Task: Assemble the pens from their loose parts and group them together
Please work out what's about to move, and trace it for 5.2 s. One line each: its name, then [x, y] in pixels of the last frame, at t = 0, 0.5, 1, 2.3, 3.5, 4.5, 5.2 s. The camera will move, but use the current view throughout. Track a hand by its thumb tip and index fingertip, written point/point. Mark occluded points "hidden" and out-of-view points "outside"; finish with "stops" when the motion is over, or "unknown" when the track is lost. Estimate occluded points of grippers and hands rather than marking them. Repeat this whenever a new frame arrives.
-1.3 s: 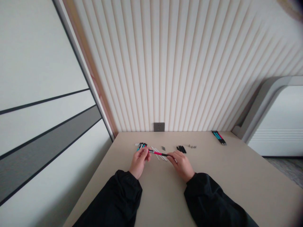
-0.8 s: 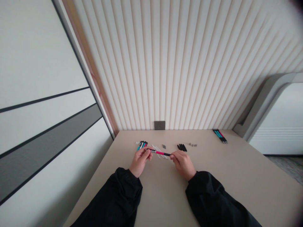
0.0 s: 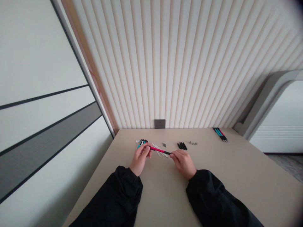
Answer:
pink pen with black grip: [160, 151] [160, 151] [161, 153] [215, 134] [217, 132] [218, 132] [219, 134]
left hand: [150, 147]/[152, 146] [149, 147]/[150, 143] [150, 146]/[150, 144] [157, 153]/[160, 153] [158, 154]/[160, 154] [158, 154]/[160, 154] [155, 155]/[159, 155]
right hand: [171, 155]/[171, 158] [170, 155]/[171, 161] [168, 159]/[170, 164] [216, 139]/[217, 143] [218, 138]/[225, 138] stops

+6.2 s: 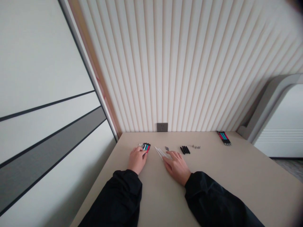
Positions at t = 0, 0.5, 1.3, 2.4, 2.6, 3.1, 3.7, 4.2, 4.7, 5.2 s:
left hand: [146, 153]/[148, 153] [149, 154]/[149, 154] [150, 155]/[150, 155] [136, 150]/[141, 144] [136, 150]/[141, 145] [138, 148]/[139, 146] [139, 148]/[140, 148] [138, 148]/[139, 149] [137, 147]/[138, 147] [138, 146]/[139, 145]
right hand: [166, 162]/[163, 158] [165, 164]/[163, 164] stops

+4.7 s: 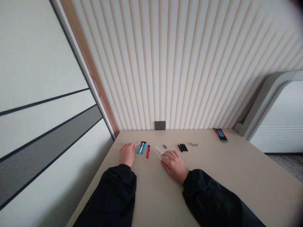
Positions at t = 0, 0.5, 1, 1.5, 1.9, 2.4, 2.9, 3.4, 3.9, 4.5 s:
left hand: [135, 146]/[136, 146] [135, 144]/[137, 143] [137, 145]/[139, 145] [138, 145]/[139, 145] [139, 146]/[140, 145] [139, 146]/[141, 145] [139, 146]/[141, 145] [140, 147]/[142, 146] [143, 147]/[145, 146] [158, 161]/[162, 156]

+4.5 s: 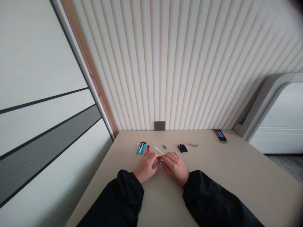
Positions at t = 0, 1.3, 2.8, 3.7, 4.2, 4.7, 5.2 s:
pink pen barrel: [148, 149] [156, 155] [148, 150] [150, 152] [154, 156] hidden hidden
white ink refill: hidden hidden [158, 155] [163, 151] [163, 154] [161, 159] [161, 159]
left hand: [158, 162]/[162, 157] [156, 157]/[159, 155] [149, 150]/[147, 143] [152, 153]/[153, 152] [155, 157]/[155, 157] [158, 161]/[157, 162] [157, 159]/[157, 162]
right hand: [162, 162]/[159, 160] [166, 157]/[165, 157] [162, 163]/[163, 165] [173, 152]/[173, 155] [172, 153]/[172, 156] [166, 158]/[167, 160] [168, 157]/[168, 159]

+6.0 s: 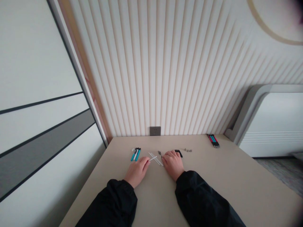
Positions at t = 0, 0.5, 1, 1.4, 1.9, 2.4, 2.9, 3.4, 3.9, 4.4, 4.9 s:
black pen grip: [174, 153] [174, 153] [174, 153] [174, 153] [174, 153] [175, 153] [172, 152] [158, 160] stops
left hand: [149, 162]/[150, 163] [150, 163]/[150, 167] [148, 161]/[149, 164] [149, 161]/[149, 166] [153, 166]/[152, 169] [151, 163]/[152, 165] [149, 161]/[150, 163] [151, 162]/[151, 164] [151, 163]/[152, 165] stops
right hand: [164, 157]/[163, 160] [163, 159]/[162, 159] [162, 158]/[163, 161] [160, 158]/[160, 160] [158, 163]/[158, 164] [176, 156]/[176, 155] [175, 154]/[175, 155] [162, 161]/[160, 162] stops

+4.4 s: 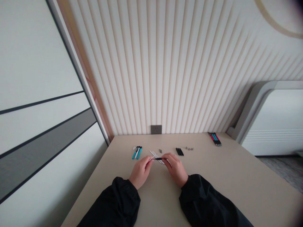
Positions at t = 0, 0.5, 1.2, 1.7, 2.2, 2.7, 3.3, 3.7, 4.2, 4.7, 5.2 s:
white ink refill: [152, 160] [153, 160] [154, 159] [153, 157] [155, 159] [154, 164] [155, 166] [155, 167] [156, 169] [156, 164] [157, 166]
black pen grip: [159, 159] [159, 160] [159, 162] [164, 157] [164, 156] [159, 163] [161, 167] stops
left hand: [153, 161]/[155, 162] [152, 162]/[155, 161] [154, 162]/[157, 159] [151, 160]/[152, 163] [152, 162]/[153, 165] [153, 165]/[153, 168] [154, 168]/[154, 171] [156, 168]/[151, 170] [157, 169]/[154, 172] [153, 164]/[152, 167] [154, 166]/[154, 169]
right hand: [163, 160]/[161, 160] [163, 161]/[160, 160] [161, 165]/[157, 162] [165, 160]/[162, 157] [167, 158]/[163, 156] [163, 164]/[159, 162] [161, 169]/[156, 168] [161, 169]/[158, 168] [160, 170]/[158, 172] stops

